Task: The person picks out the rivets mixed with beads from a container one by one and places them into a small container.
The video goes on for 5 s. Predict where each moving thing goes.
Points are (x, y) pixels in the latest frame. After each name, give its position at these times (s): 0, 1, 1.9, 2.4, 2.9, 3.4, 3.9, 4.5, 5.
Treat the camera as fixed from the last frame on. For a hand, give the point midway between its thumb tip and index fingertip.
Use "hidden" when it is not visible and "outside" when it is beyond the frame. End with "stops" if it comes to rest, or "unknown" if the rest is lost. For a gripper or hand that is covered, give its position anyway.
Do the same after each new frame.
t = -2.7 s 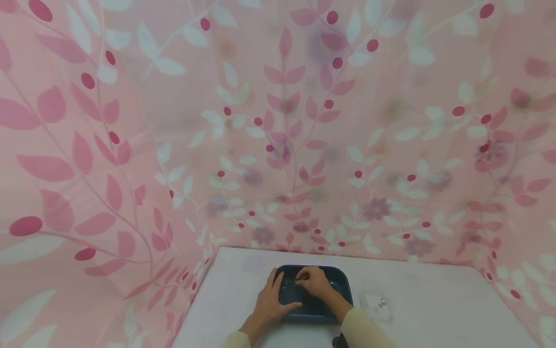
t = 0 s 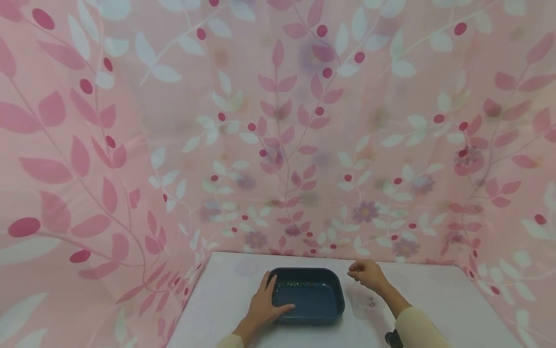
small metal rivet: (348, 274) (355, 278) (360, 285) (361, 285) (361, 286) hidden hidden hidden hidden
right hand: (347, 274) (355, 280) (360, 286) (361, 286) (361, 287) (357, 284) (346, 268) (324, 269) (313, 273)

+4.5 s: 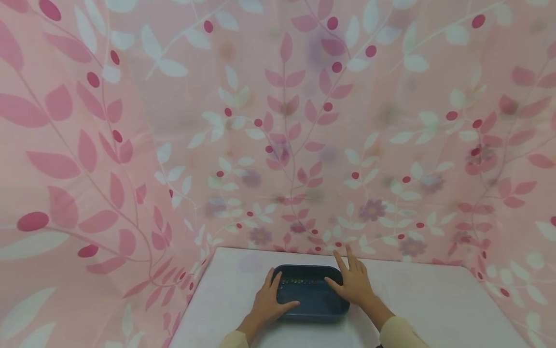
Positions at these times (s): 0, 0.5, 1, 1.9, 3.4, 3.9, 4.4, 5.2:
small metal rivet: hidden hidden hidden hidden hidden (286, 284) (306, 268) (332, 258)
right hand: (330, 267) (318, 271) (305, 277) (286, 286) unknown

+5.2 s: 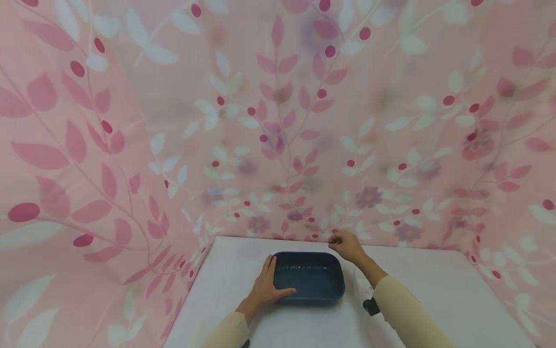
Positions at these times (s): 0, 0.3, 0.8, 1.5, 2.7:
small metal rivet: (328, 245) (339, 245) (358, 246) (370, 258) (369, 278)
right hand: (328, 245) (339, 246) (357, 246) (369, 259) (369, 279)

